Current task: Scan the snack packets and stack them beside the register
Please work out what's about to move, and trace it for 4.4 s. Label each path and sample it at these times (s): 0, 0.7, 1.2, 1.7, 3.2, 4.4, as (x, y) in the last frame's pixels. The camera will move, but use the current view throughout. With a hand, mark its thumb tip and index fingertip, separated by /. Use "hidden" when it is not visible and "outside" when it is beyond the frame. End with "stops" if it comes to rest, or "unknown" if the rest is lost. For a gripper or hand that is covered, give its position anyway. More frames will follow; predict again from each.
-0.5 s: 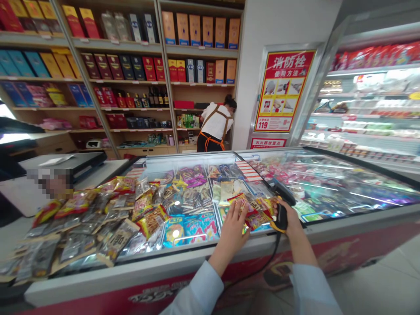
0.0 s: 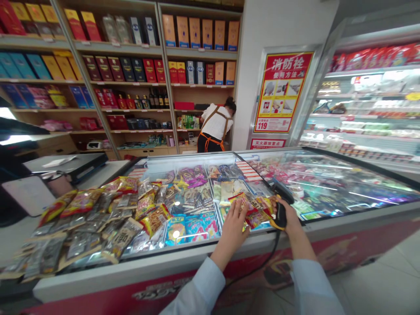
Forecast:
black barcode scanner: (282, 203) (239, 195) (167, 206) (164, 209) stops
clear brown snack packet: hidden hidden (104, 214) (116, 208) (111, 210) (105, 204)
left hand: (247, 227)/(249, 203) (170, 207)/(161, 190) (115, 213)/(106, 200) (129, 211)/(129, 201) (117, 215)/(122, 206) (99, 221)/(108, 208)
right hand: (275, 198)/(276, 201) (231, 191)/(234, 194) (159, 202)/(164, 207) (156, 205)/(160, 211) (154, 208)/(159, 214) (153, 206)/(157, 213)

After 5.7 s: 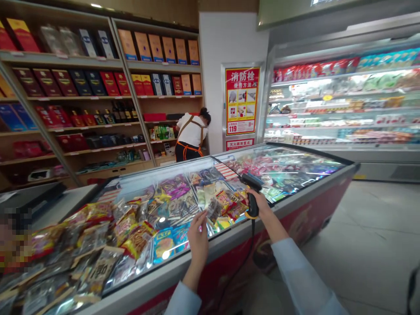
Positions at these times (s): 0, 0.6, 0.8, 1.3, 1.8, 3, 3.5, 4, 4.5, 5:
black barcode scanner: (252, 192) (249, 195) (250, 194) (249, 194) (250, 195) (161, 224) (149, 227) (147, 234) (141, 239) (139, 240)
clear brown snack packet: (213, 210) (230, 211) (230, 213) (231, 219) (231, 216) (226, 223) stops
clear brown snack packet: hidden hidden hidden hidden hidden (84, 247) (92, 243) (71, 250) (59, 248) (61, 246)
left hand: (204, 220)/(207, 213) (216, 216)/(223, 210) (220, 217)/(223, 212) (225, 220)/(226, 214) (227, 222)/(227, 216) (85, 252)/(73, 245) (103, 249)/(87, 241) (83, 255)/(71, 245) (70, 263)/(55, 251) (71, 264)/(54, 251)
right hand: (245, 190)/(247, 194) (244, 191)/(246, 196) (244, 191)/(246, 195) (244, 191)/(247, 196) (244, 190)/(246, 195) (153, 221)/(157, 225) (141, 226)/(144, 231) (135, 233)/(142, 238) (126, 240)/(136, 245) (124, 243)/(134, 247)

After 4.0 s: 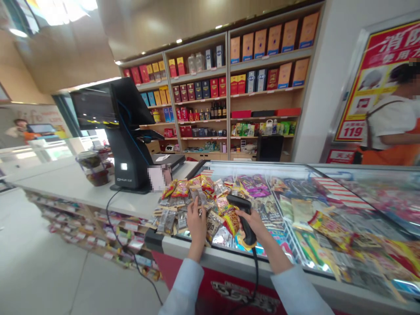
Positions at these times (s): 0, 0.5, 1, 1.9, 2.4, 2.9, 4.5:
black barcode scanner: (244, 217) (241, 218) (240, 219) (329, 223) outside outside (348, 224)
clear brown snack packet: (198, 199) (194, 194) (195, 193) (259, 202) (333, 232) (358, 254) hidden
left hand: (202, 206)/(197, 196) (197, 207)/(192, 195) (197, 208)/(192, 195) (242, 217)/(247, 201) (310, 238)/(317, 227) (324, 252)/(329, 236) (250, 209)/(247, 195)
right hand: (235, 210)/(239, 217) (231, 212)/(237, 221) (230, 214)/(236, 222) (317, 214)/(318, 220) (415, 241)/(418, 249) (405, 241)/(406, 249) (336, 213)/(337, 220)

